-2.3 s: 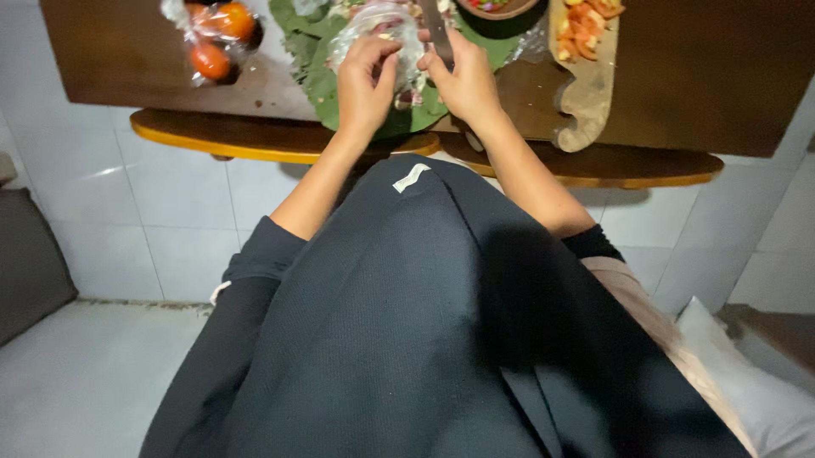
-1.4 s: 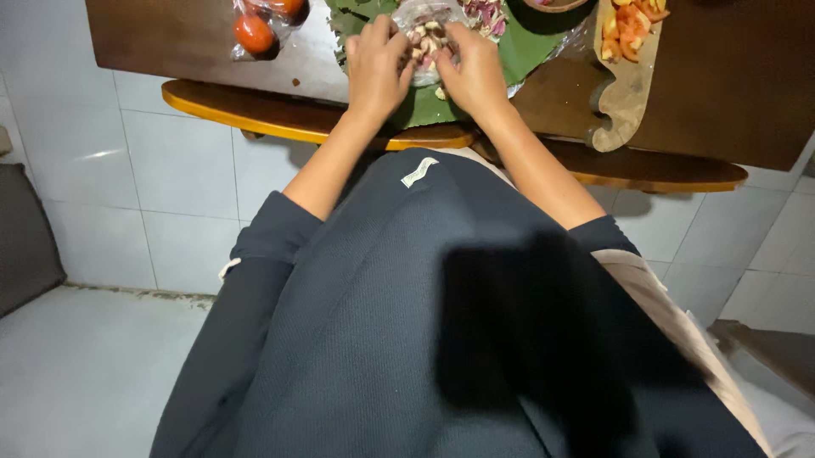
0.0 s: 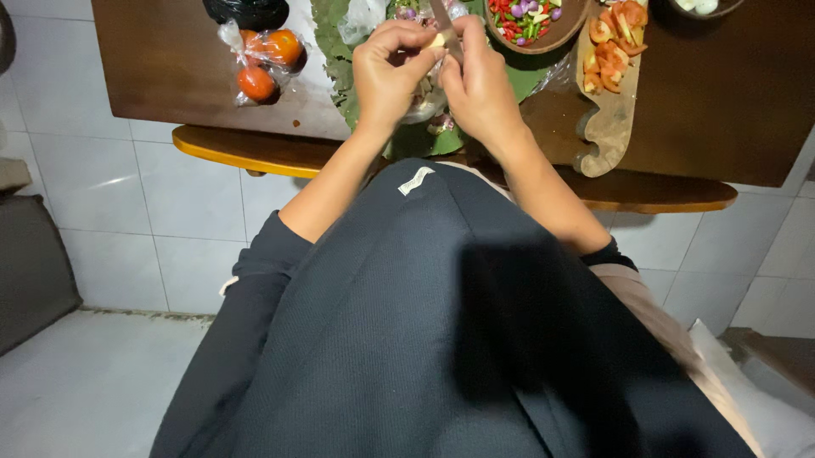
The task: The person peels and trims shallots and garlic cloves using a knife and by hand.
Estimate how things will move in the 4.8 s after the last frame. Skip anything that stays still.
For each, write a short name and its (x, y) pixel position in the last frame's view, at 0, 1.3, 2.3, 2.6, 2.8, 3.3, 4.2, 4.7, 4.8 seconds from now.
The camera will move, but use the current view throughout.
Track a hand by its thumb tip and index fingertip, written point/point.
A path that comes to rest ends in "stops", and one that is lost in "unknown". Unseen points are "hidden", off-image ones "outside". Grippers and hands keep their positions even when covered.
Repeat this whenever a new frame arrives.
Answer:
kitchen knife: (450, 38) (470, 17) (443, 34) (452, 35) (451, 24) (459, 16) (475, 15) stops
pale garlic clove: (436, 42) (426, 39) (433, 34) (440, 36) (443, 34) (446, 30) (458, 16) stops
left hand: (435, 50)/(430, 38) (418, 49)/(424, 30) (429, 42)/(432, 24) (435, 44)/(438, 26) (437, 42)/(446, 23) (444, 39)/(445, 20) (460, 33)/(450, 14) (451, 27)/(459, 8) (450, 29)/(458, 12)
right hand: (447, 58)/(452, 32) (457, 23)/outside (441, 51)/(443, 27) (450, 55)/(451, 31) (456, 51)/(455, 29) (458, 42)/(457, 24) (472, 48)/(475, 13) stops

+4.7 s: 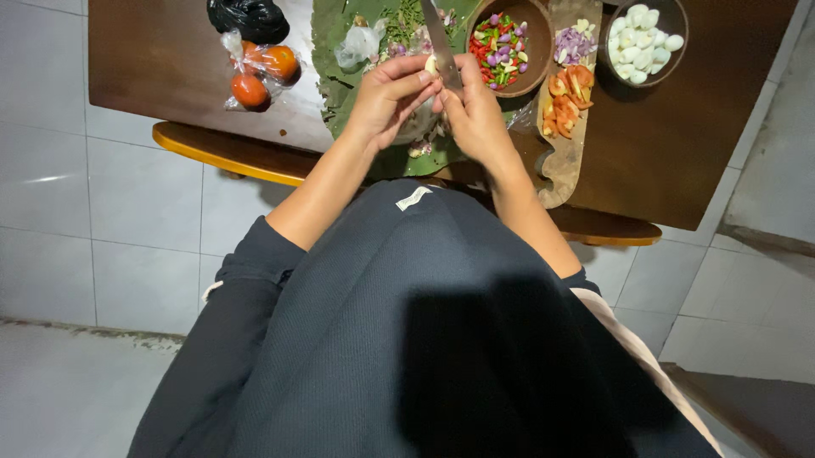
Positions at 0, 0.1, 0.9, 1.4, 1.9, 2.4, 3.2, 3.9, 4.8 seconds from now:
kitchen knife: (447, 66) (449, 67) (454, 72) (453, 77) (441, 80) (442, 79) (451, 81) (450, 81) (465, 69)
pale garlic clove: (432, 66) (432, 69) (431, 75) (424, 75) (424, 78) (424, 77) (432, 80) (427, 78) (419, 82)
left hand: (424, 75)/(431, 60) (422, 76)/(431, 63) (421, 81)/(427, 66) (418, 82)/(419, 57) (422, 82)/(421, 67) (422, 84)/(419, 67) (428, 87)/(429, 71) (423, 78)/(430, 59) (413, 78)/(412, 74)
right hand: (443, 92)/(442, 69) (442, 92)/(443, 70) (443, 91)/(445, 61) (439, 92)/(436, 64) (437, 102)/(438, 77) (437, 106)/(437, 79) (448, 108)/(450, 77) (441, 104)/(445, 71) (448, 77)/(465, 50)

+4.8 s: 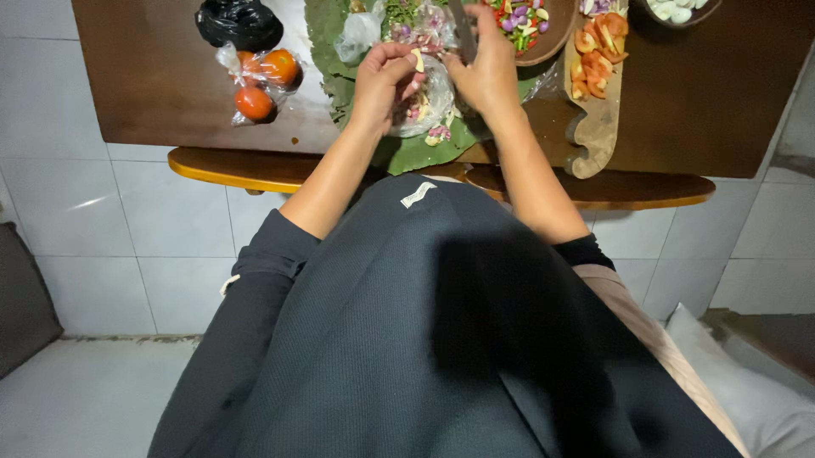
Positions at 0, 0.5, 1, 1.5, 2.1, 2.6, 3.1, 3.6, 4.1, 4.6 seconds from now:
kitchen knife: (466, 41) (495, 69) (536, 82) (462, 94) (445, 86) (433, 75) (428, 73) (425, 83) (414, 83) (421, 74)
pale garlic clove: (418, 60) (469, 77) (509, 51) stops
small purple shallot: hidden hidden hidden hidden (398, 89) (415, 74) (408, 74) (413, 82) (406, 85) (418, 81)
left hand: (411, 57)/(409, 52) (462, 82)/(467, 71) (482, 68)/(484, 50) (411, 101)/(413, 93) (403, 99)/(397, 85) (413, 81)/(409, 70) (407, 82)/(395, 54) (410, 83)/(401, 74) (401, 81)/(393, 81) (416, 85)/(411, 85)
right hand: (448, 52)/(464, 19) (477, 85)/(479, 64) (516, 86)/(521, 56) (448, 103)/(444, 89) (437, 99)/(432, 72) (433, 96)/(427, 67) (426, 96)/(421, 65) (427, 95)/(423, 65) (430, 104)/(421, 63) (431, 86)/(431, 56)

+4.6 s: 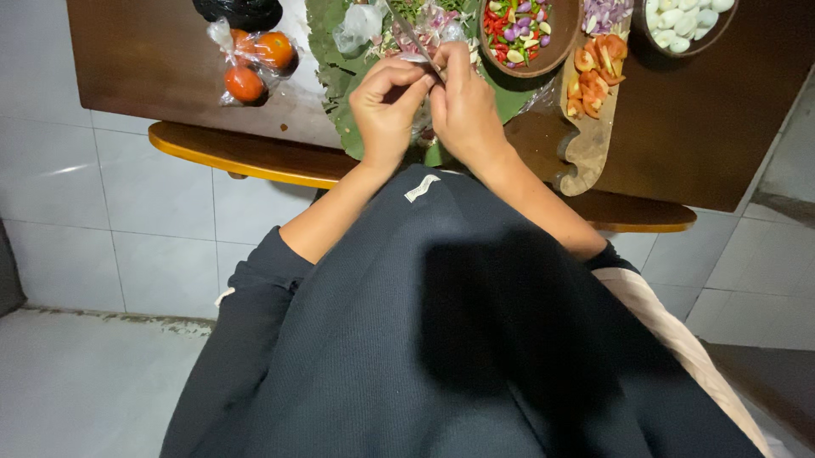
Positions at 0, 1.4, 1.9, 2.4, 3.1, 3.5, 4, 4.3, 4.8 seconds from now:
kitchen knife: (432, 67) (466, 47) (456, 66) (465, 72) (494, 84) (514, 39) (531, 31) (533, 33) (525, 29)
small purple shallot: (428, 75) (423, 60) (440, 63) (455, 82) (480, 94) (497, 52) (511, 47) (501, 31) (499, 33)
left hand: (426, 79)/(420, 78) (413, 67)/(417, 46) (441, 72)/(436, 54) (450, 92)/(449, 80) (474, 103)/(475, 90) (489, 63)/(489, 48) (500, 54)/(500, 44) (496, 42)/(492, 26) (495, 43)/(486, 31)
right hand: (440, 81)/(443, 50) (457, 46)/(462, 42) (453, 88)/(455, 59) (465, 104)/(470, 87) (492, 114)/(498, 94) (510, 73)/(516, 55) (523, 66)/(527, 38) (519, 69)/(527, 25) (519, 65)/(520, 36)

